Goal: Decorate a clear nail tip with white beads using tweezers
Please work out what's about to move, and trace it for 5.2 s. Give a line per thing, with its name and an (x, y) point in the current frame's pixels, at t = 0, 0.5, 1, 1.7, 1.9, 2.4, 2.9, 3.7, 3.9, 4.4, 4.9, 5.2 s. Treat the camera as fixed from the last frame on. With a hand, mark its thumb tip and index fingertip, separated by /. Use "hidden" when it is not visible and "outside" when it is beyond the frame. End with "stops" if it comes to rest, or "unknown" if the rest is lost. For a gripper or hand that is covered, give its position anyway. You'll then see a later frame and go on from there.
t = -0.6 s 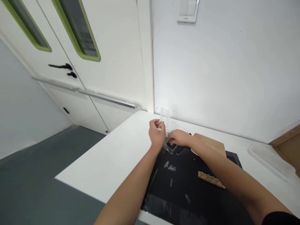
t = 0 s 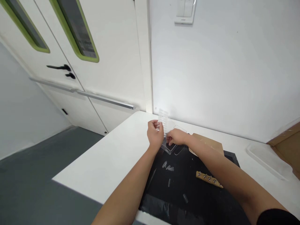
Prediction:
clear plastic nail tip case: (165, 130) (172, 137) (175, 139) (176, 140) (177, 139) (181, 137) stops
brown paper tray with white bits: (207, 144) (207, 144) (207, 144) (207, 144) (207, 144) (207, 144) (207, 144) (207, 144) (207, 144) (208, 147) (211, 155) (211, 156)
wooden nail stand with metal pegs: (209, 179) (209, 179) (209, 179) (209, 179) (209, 179) (205, 176) (205, 174) (207, 175) (206, 176) (210, 177) stops
clear nail tip: hidden (186, 139) (225, 168) (227, 162) (225, 166) hidden hidden hidden hidden (219, 165) (223, 161) (223, 159)
left hand: (161, 123)/(157, 122) (169, 127)/(166, 125) (173, 135)/(173, 132) (173, 136)/(170, 137) (172, 133)/(169, 135) (208, 169)/(210, 169) (218, 185)/(216, 184) (214, 175)/(210, 179) (209, 166)/(205, 165) (194, 152)/(194, 153) (199, 160)/(197, 162) (200, 164)/(199, 162)
right hand: (170, 146)/(168, 144) (187, 139)/(188, 139) (230, 174)/(227, 169) (232, 167)/(228, 160) (227, 169)/(228, 165) (217, 177)/(215, 169) (215, 197)/(213, 178) (217, 178)/(214, 180) (217, 175)/(216, 177) (222, 168)/(220, 169) (227, 163)/(223, 164) (227, 161)/(225, 162)

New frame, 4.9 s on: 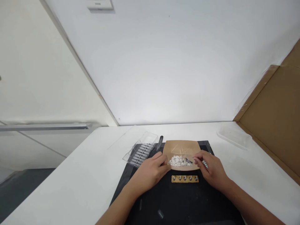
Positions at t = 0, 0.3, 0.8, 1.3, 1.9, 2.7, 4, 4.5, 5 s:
black nail file: (159, 144) (159, 144) (159, 144) (157, 148) (163, 141) (186, 153) (187, 151) (188, 152) (188, 149)
clear nail tip: (193, 158) (194, 155) (196, 155) (196, 155) (196, 155) (196, 155) (191, 150) (192, 151) (187, 154)
left hand: (169, 167)/(169, 169) (171, 171)/(170, 168) (154, 156)/(151, 162) (155, 156)/(152, 162) (156, 147)/(153, 149) (180, 159)/(174, 162) (181, 161)/(184, 158) (183, 162)/(187, 159) (183, 161)/(186, 157)
right hand: (196, 159)/(194, 161) (197, 156)/(196, 158) (198, 156)/(198, 160) (198, 155)/(199, 161) (197, 155)/(199, 161) (198, 157)/(198, 160) (193, 150)/(194, 154) (193, 151)/(195, 155) (189, 153)/(190, 158)

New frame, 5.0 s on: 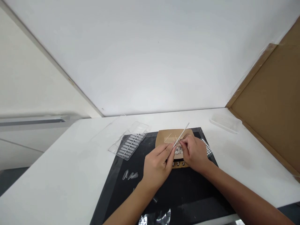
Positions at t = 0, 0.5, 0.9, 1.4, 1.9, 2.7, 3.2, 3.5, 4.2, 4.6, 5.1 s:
black nail file: (180, 137) (180, 137) (179, 138) (181, 136) (181, 135) (177, 141) (178, 144) (179, 145) stops
clear nail tip: (179, 142) (180, 139) (177, 144) (181, 141) (184, 143) (181, 140) (182, 141) (183, 141) (183, 141) (183, 141) (185, 140)
right hand: (182, 141)/(183, 145) (181, 141)/(183, 145) (180, 141)/(183, 146) (184, 141)/(186, 146) (187, 144)/(188, 146) (183, 139)/(184, 143) (186, 141)/(186, 143) (187, 141)/(187, 144) (186, 142)/(186, 146) (189, 142)/(186, 146) (190, 141)/(188, 146)

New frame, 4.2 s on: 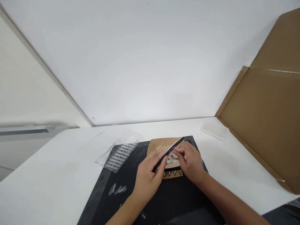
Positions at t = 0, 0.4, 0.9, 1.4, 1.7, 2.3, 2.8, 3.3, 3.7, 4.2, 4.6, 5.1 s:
black nail file: (169, 153) (168, 154) (169, 155) (169, 154) (170, 152) (170, 148) (170, 147) (170, 148) (170, 148) (170, 149) (163, 147) (142, 145)
clear nail tip: (173, 149) (173, 149) (175, 148) (175, 149) (175, 149) (173, 148) (170, 150) (170, 152) (168, 155) (168, 152) (174, 150) (171, 156)
left hand: (166, 158)/(171, 151) (166, 158)/(171, 151) (167, 160)/(172, 152) (165, 161)/(171, 153) (166, 161)/(171, 153) (164, 159)/(170, 152) (163, 159)/(170, 152) (164, 159)/(170, 152) (163, 159)/(170, 152) (164, 160)/(170, 153) (158, 155)/(162, 149) (140, 148)/(141, 145)

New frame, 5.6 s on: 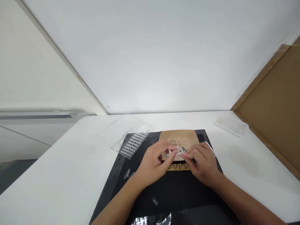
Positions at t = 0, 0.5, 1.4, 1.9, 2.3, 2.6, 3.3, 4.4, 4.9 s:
clear nail tip: (180, 153) (181, 157) (182, 161) hidden hidden hidden hidden hidden hidden
left hand: (174, 151)/(178, 150) (181, 158)/(184, 157) (183, 162)/(179, 157) (164, 142)/(163, 145) (165, 144)/(164, 147) (164, 144)/(164, 148) (165, 144)/(164, 149) (153, 149)/(153, 152) (153, 207)/(156, 197)
right hand: (184, 154)/(187, 159) (183, 159)/(186, 165) (178, 163)/(183, 159) (165, 175)/(170, 165) (165, 174)/(169, 163) (165, 173)/(169, 163) (166, 171)/(171, 166) (167, 174)/(173, 168) (179, 165)/(181, 162)

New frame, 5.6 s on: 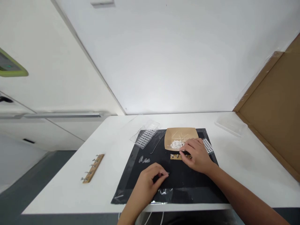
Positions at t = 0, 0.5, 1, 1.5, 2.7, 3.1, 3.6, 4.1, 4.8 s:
black nail file: (157, 142) (157, 142) (157, 142) (157, 142) (157, 142) (158, 133) (162, 124) (180, 132) (180, 132)
clear nail tip: (168, 174) (174, 132) (172, 132) (178, 138) (184, 132) (183, 133) (183, 133) (183, 133) (180, 136)
left hand: (166, 173)/(167, 177) (174, 133)/(174, 134) (174, 133)/(173, 137) (178, 140)/(179, 139) (158, 137)/(154, 141) (158, 141)/(156, 144) (159, 131)/(157, 134) (176, 139)/(178, 136) (176, 139)/(178, 137)
right hand: (182, 152)/(182, 152) (175, 131)/(173, 132) (172, 131)/(173, 134) (177, 136)/(181, 141) (185, 133)/(187, 137) (185, 133)/(187, 137) (186, 134)/(187, 137) (185, 134)/(186, 137) (182, 134)/(183, 138)

